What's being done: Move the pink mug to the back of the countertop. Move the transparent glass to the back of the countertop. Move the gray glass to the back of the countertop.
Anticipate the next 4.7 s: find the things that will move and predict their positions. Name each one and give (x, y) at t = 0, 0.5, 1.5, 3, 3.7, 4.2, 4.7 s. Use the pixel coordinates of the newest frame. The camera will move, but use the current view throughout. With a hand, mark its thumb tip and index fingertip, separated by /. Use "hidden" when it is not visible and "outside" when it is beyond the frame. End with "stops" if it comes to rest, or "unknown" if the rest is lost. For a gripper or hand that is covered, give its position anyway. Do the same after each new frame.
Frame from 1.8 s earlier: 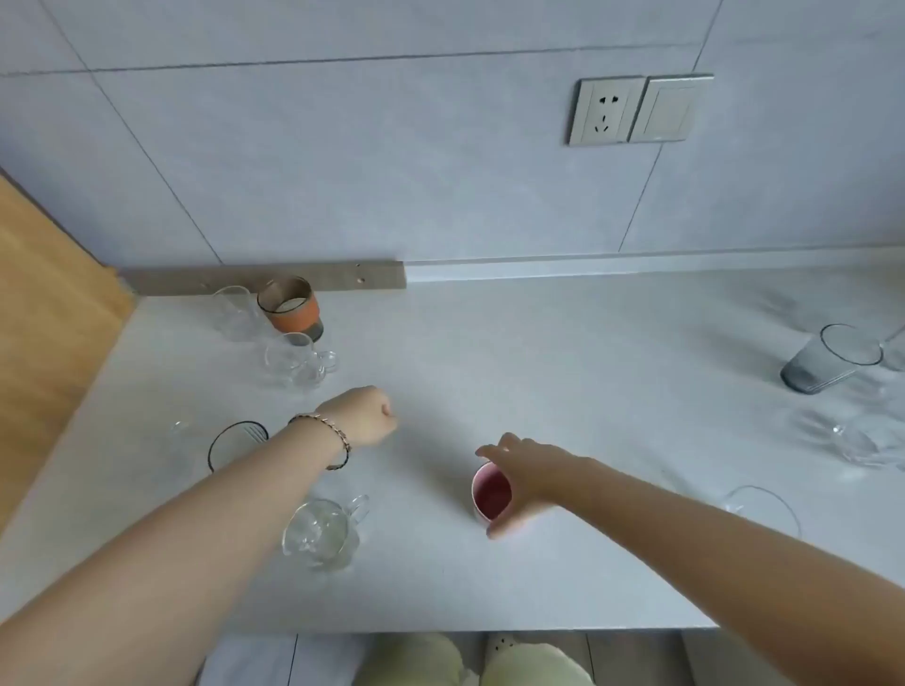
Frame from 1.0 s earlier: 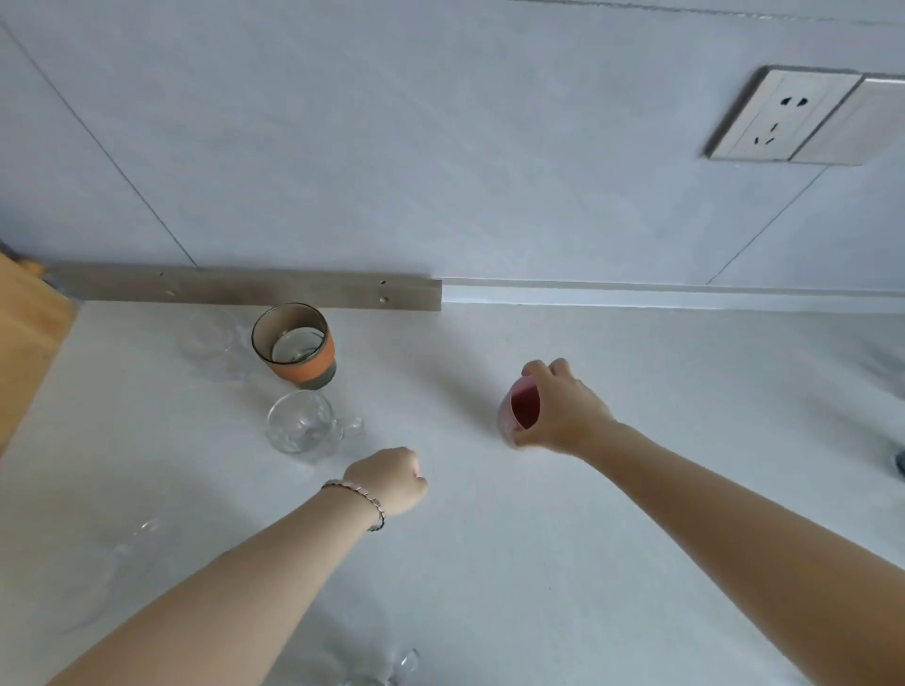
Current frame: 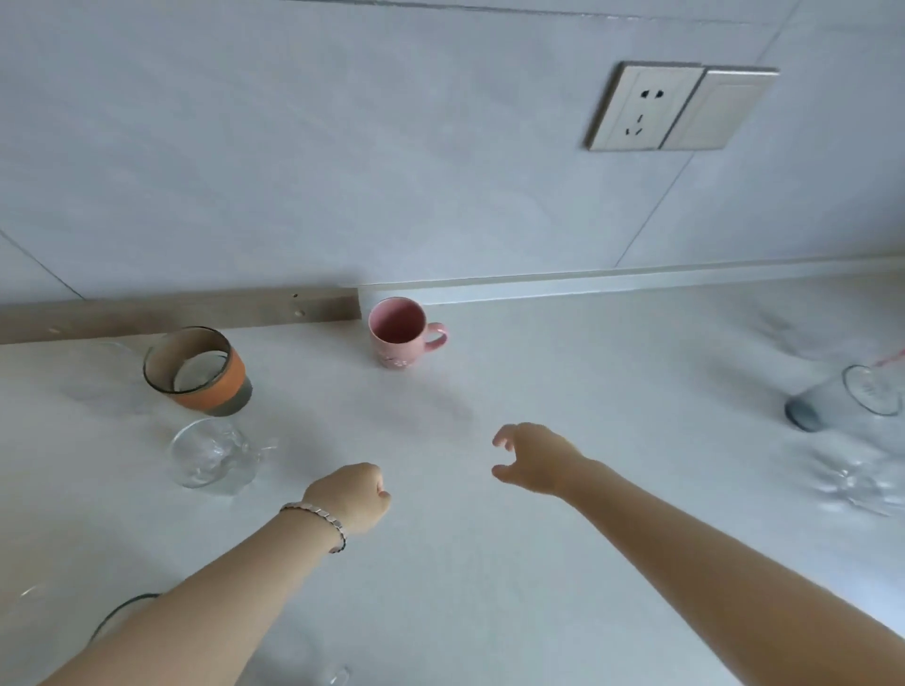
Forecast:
clear glass mug: (845, 652) (845, 652) (414, 441) (411, 416) stops
yellowish clear glass mug: outside outside outside (474, 527) (422, 512) stops
gray ribbed glass: (130, 620) (130, 620) (130, 620) (130, 620) (130, 620) (168, 628) (358, 432)
left hand: (376, 484)/(376, 494) (516, 530)/(519, 544) (303, 565)/(307, 577) (329, 619)/(337, 631) (260, 678)/outside outside (273, 618)/(274, 633)
right hand: (495, 465)/(494, 434) (782, 654)/(759, 570) (387, 428)/(412, 398) (491, 535)/(511, 563) (421, 545)/(440, 491) (192, 672)/(112, 604) (336, 490)/(360, 372)

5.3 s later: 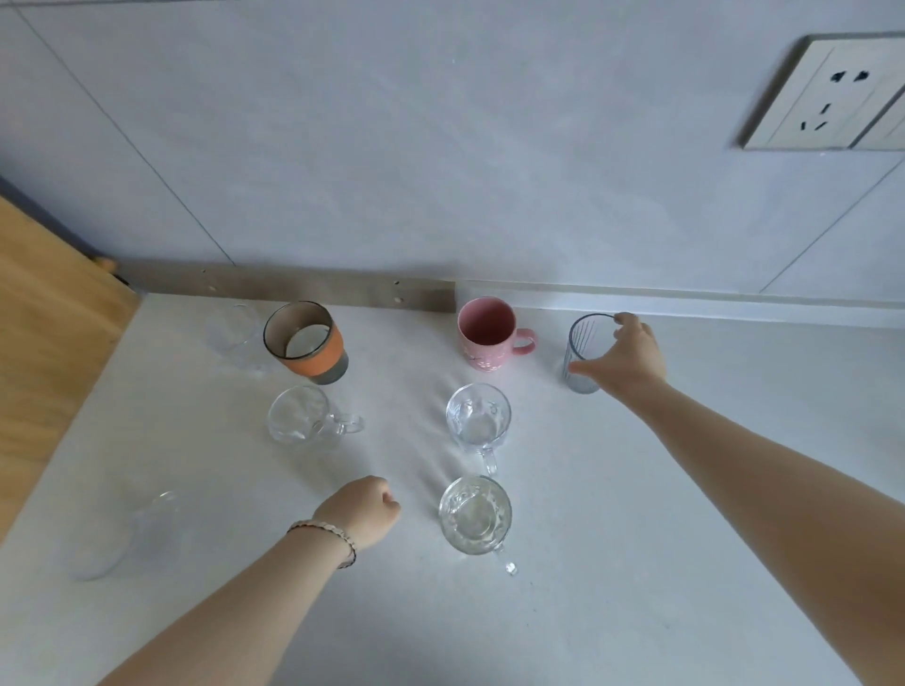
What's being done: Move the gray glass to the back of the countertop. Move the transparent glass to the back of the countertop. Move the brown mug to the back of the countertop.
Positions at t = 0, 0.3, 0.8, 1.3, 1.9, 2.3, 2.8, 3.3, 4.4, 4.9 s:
clear faceted glass mug: (304, 419) (304, 419) (304, 419) (317, 439) (623, 434) (598, 432) stops
brown cup with orange sleeve: (307, 342) (307, 342) (307, 342) (307, 342) (307, 342) (307, 342) (307, 342) (298, 342) (719, 367) (680, 358)
left hand: (385, 497)/(389, 506) (384, 499)/(389, 509) (295, 549)/(298, 561) (278, 574)/(278, 589) (361, 600)/(363, 614) (350, 643)/(348, 665) (279, 556)/(277, 576) (228, 490)/(233, 498) (417, 519)/(418, 533) (396, 532)/(400, 542)
right hand: (572, 365)/(616, 314) (559, 373)/(605, 311) (332, 430)/(358, 390) (345, 459)/(340, 478) (628, 476)/(619, 491) (601, 496)/(610, 474) (366, 446)/(370, 424) (272, 355)/(305, 303) (695, 383)/(740, 327) (656, 365)/(702, 325)

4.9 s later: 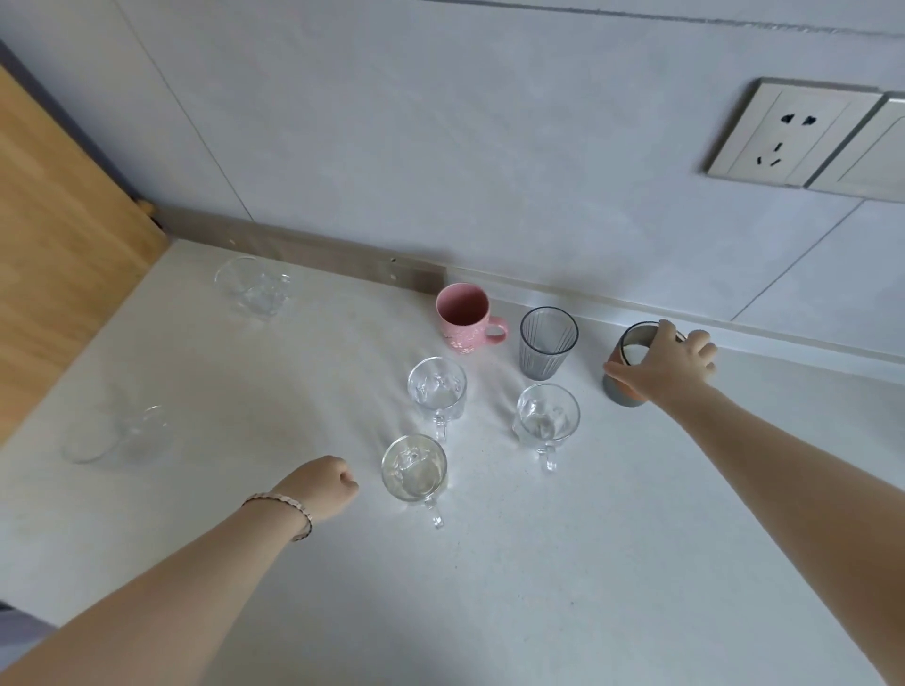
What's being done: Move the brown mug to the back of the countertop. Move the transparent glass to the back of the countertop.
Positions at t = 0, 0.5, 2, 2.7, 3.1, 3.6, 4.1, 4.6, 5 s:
clear glass mug: (110, 438) (110, 438) (513, 568) (519, 516) stops
clear glass mug: (252, 286) (252, 286) (252, 286) (252, 286) (252, 286) (246, 283) (278, 311) (611, 467) (650, 551)
left hand: (345, 476)/(347, 485) (224, 512)/(226, 522) (316, 521)/(312, 534) (305, 518)/(303, 531) (237, 431)/(237, 440) (203, 371)/(189, 370) (216, 402)/(202, 402) (358, 530)/(351, 544) (442, 601)/(439, 619)
right hand: (609, 368)/(661, 338) (290, 434)/(294, 424) (472, 591)/(523, 515) (447, 478)/(460, 442) (303, 342)/(317, 325) (223, 303)/(260, 251) (254, 336)/(287, 274) (577, 504)/(636, 426) (632, 591)/(669, 506)

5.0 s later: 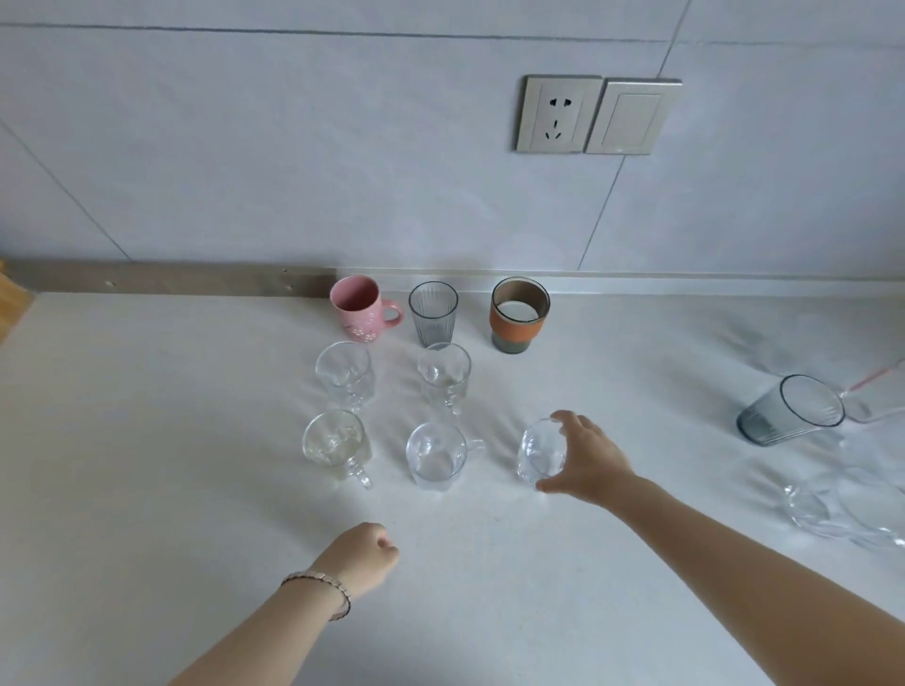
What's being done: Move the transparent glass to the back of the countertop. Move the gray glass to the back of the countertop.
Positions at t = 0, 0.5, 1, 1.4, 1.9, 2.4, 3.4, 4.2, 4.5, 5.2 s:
gray ribbed glass: (789, 410) (789, 410) (789, 410) (788, 408) (679, 333) (589, 311) (595, 317) stops
clear glass mug: hidden (797, 347) (797, 347) (797, 347) (797, 347) (797, 347) (775, 364) (518, 387) stops
clear faceted glass mug: (846, 506) (846, 506) (846, 506) (846, 506) (846, 506) (846, 506) (846, 506) hidden hidden (828, 497)
left hand: (383, 548)/(382, 562) (431, 529)/(428, 538) (592, 525)/(594, 536) (639, 491)/(644, 502) (620, 431)/(623, 439) (592, 414)/(595, 420) (643, 461)/(648, 473) (512, 512)/(517, 523) (524, 517)/(529, 530) (671, 518)/(674, 529)
right hand: (533, 483)/(551, 413) (598, 511)/(614, 452) (797, 493)/(790, 475) (779, 428)/(801, 371) (682, 346)/(684, 298) (589, 333)/(597, 276) (771, 379)/(790, 335) (520, 412)/(515, 354) (569, 400)/(575, 359) (843, 531)/(836, 464)

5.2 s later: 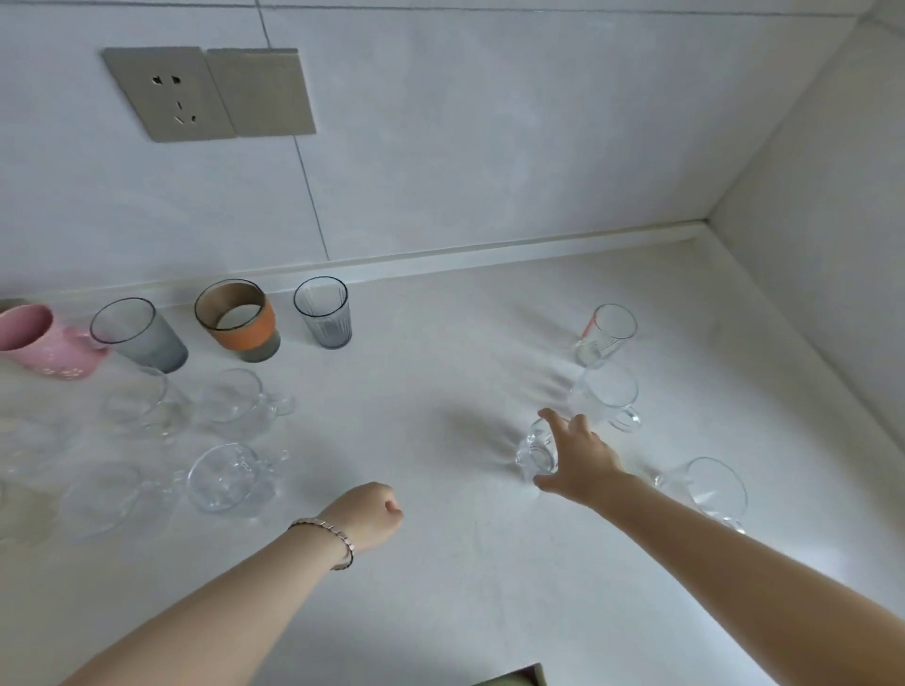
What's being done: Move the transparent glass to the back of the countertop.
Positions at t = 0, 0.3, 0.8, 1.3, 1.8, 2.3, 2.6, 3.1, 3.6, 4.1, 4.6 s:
clear faceted glass mug: (539, 448) (474, 424) (322, 376) (330, 378) stops
clear glass mug: (604, 393) (604, 393) (604, 393) (604, 393) (591, 391) (393, 446) (344, 458) stops
clear glass with red print: (604, 335) (604, 335) (604, 335) (604, 335) (604, 335) (604, 335) (604, 335) (604, 335) (592, 338) (463, 324) (391, 313)
left hand: (390, 505)/(393, 516) (318, 526)/(321, 538) (246, 541)/(249, 549) (323, 504)/(324, 516) (383, 487)/(387, 500) (302, 533)/(305, 545) (279, 550)/(282, 564) (412, 502)/(415, 511) (452, 456)/(456, 465) (422, 479)/(427, 485) (399, 500)/(404, 511)
right hand: (537, 481)/(540, 416) (468, 452)/(474, 390) (316, 402)/(324, 346) (443, 397)/(436, 370) (576, 403)/(601, 357) (403, 472)/(377, 405) (351, 487)/(321, 418) (543, 405)/(542, 361) (595, 338)/(604, 301) (458, 339)/(457, 290) (386, 326)/(393, 278)

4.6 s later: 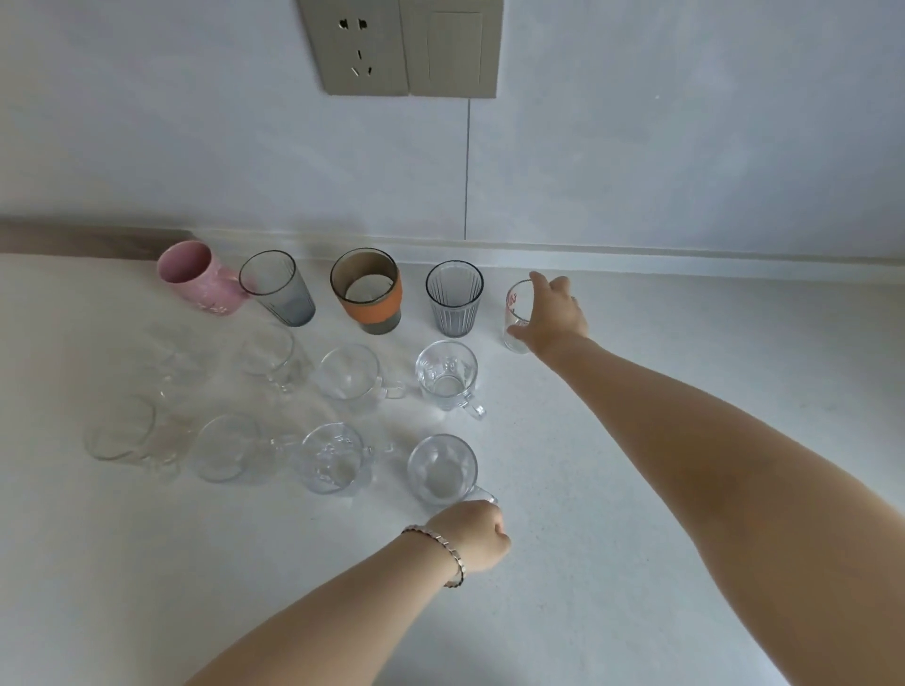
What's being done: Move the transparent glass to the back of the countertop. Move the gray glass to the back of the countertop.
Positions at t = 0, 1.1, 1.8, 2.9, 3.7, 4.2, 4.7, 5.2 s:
clear faceted glass mug: hidden (875, 656) (533, 424) (517, 385) stops
wide gray glass: hidden outside outside outside outside outside (542, 507) (531, 500)
left hand: (494, 530)/(497, 544) (528, 566)/(533, 590) (337, 554)/(339, 569) (501, 627)/(492, 653) outside (360, 660)/outside (331, 581)/(336, 588) (315, 534)/(317, 547)
right hand: (515, 330)/(534, 276) (854, 665)/(876, 594) (525, 453)/(543, 383) outside outside outside/(673, 595) (519, 514)/(542, 438) (451, 438)/(463, 399)

